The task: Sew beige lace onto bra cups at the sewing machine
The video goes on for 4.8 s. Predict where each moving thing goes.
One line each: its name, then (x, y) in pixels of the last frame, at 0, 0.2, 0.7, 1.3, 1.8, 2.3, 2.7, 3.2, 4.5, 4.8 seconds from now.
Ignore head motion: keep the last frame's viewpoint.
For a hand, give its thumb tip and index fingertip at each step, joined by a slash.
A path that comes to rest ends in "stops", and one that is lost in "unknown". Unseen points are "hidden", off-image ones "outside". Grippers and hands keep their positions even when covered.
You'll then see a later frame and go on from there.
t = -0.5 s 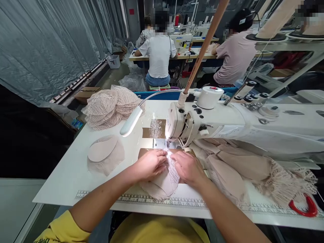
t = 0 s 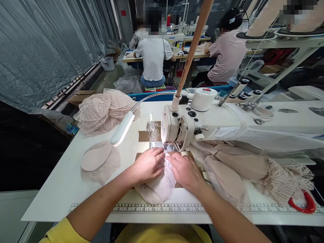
beige bra cup with lace and mesh: (157, 181) (153, 176) (147, 165) (146, 165) (145, 165) (145, 165) (145, 163) (145, 162) (146, 144) (146, 144)
left hand: (162, 168)/(166, 155) (158, 165)/(166, 153) (157, 168)/(160, 166) (156, 167)/(158, 170) (157, 172)/(165, 170) (158, 172)/(166, 169) (155, 171)/(165, 164) (155, 168)/(163, 162) (157, 153)/(165, 151) (157, 151)/(165, 148)
right hand: (175, 164)/(168, 160) (174, 165)/(166, 160) (177, 162)/(169, 161) (176, 177)/(169, 177) (182, 181)/(168, 175) (182, 177)/(169, 173) (182, 178)/(168, 172) (180, 177)/(169, 172) (175, 160)/(165, 152) (175, 160)/(166, 152)

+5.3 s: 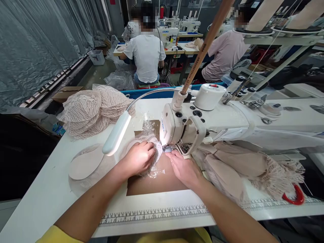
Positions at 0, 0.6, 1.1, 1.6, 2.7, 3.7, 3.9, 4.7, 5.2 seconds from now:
beige bra cup with lace and mesh: (144, 153) (150, 173) (149, 163) (149, 157) (146, 150) (146, 149) stops
left hand: (154, 156)/(156, 152) (161, 166)/(164, 158) (156, 162)/(164, 154) (159, 160)/(164, 155) (160, 164)/(164, 158) (162, 162)/(165, 156) (161, 162)/(163, 156) (161, 159)/(160, 160) (162, 162)/(165, 158)

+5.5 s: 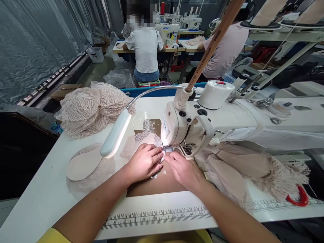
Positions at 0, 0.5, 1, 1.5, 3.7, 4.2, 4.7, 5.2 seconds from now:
beige bra cup with lace and mesh: (143, 147) (144, 147) (143, 146) (143, 145) (129, 139) stops
beige bra cup with lace and mesh: (89, 169) (89, 169) (89, 169) (89, 169) (154, 206) (157, 185) (159, 183) (159, 180)
left hand: (163, 165)/(165, 155) (161, 167)/(164, 161) (161, 161)/(159, 160) (161, 167)/(165, 161) (149, 187)/(151, 182) (154, 161)/(154, 158) (159, 165)/(161, 163) (162, 169)/(164, 156)
right hand: (173, 162)/(163, 156) (173, 160)/(167, 158) (164, 156)/(163, 158) (172, 164)/(164, 160) (169, 184)/(165, 184) (166, 172)/(166, 172) (168, 167)/(170, 173) (168, 165)/(165, 156)

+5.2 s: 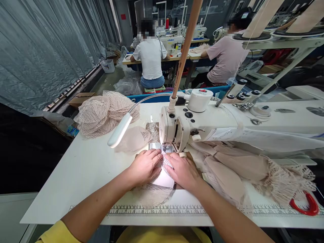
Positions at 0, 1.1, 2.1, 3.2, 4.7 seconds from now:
beige bra cup with lace and mesh: (158, 177) (152, 169) (151, 169) (151, 168) (150, 163)
left hand: (160, 167)/(164, 156) (155, 163)/(163, 156) (156, 165)/(157, 166) (156, 163)/(162, 160) (157, 162)/(165, 155)
right hand: (167, 164)/(164, 156) (172, 158)/(168, 154) (173, 163)/(166, 164) (172, 161)/(164, 159) (171, 158)/(165, 153)

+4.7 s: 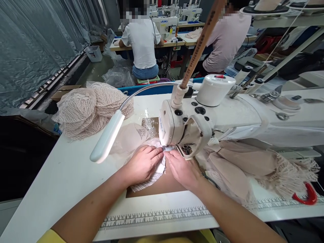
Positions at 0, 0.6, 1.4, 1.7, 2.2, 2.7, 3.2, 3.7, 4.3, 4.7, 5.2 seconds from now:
beige bra cup with lace and mesh: (149, 166) (149, 158) (148, 154) (147, 153) (147, 150) (147, 150) (146, 144) (145, 142) (143, 160) stops
left hand: (157, 163)/(165, 155) (156, 159)/(165, 152) (157, 163)/(164, 158) (159, 162)/(166, 154) (160, 165)/(164, 152) (160, 165)/(165, 156) (158, 159)/(165, 153) (157, 156)/(163, 150) (159, 167)/(157, 159) (161, 166)/(165, 158) (164, 164)/(167, 154)
right hand: (172, 157)/(164, 152) (173, 159)/(163, 154) (173, 162)/(162, 158) (174, 160)/(164, 155) (175, 163)/(166, 160) (174, 169)/(165, 168) (175, 163)/(164, 156) (174, 159)/(163, 153) (174, 159)/(166, 153) (175, 162)/(166, 160) (174, 162)/(166, 161)

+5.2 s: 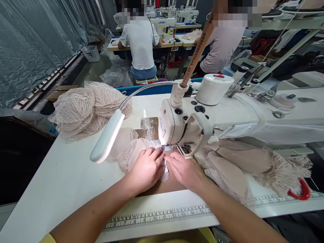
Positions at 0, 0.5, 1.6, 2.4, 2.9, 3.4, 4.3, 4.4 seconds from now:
beige bra cup with lace and mesh: (142, 159) (142, 157) (140, 146) (131, 146) (146, 196) (148, 201) (146, 195) (147, 196)
black thread snips: (210, 180) (210, 180) (210, 180) (210, 180) (210, 180) (210, 180) (197, 168) (199, 174)
left hand: (163, 164)/(166, 154) (163, 164)/(166, 158) (158, 154)/(161, 148) (150, 154)/(150, 147) (157, 181)/(162, 166) (161, 169)/(155, 175) (153, 167)/(149, 170) (153, 168)/(149, 170)
right hand: (174, 161)/(166, 160) (173, 166)/(166, 166) (172, 162)/(163, 155) (169, 160)/(161, 154) (169, 162)/(162, 157) (165, 175)/(165, 181) (201, 172)/(196, 165) (199, 174)/(195, 165)

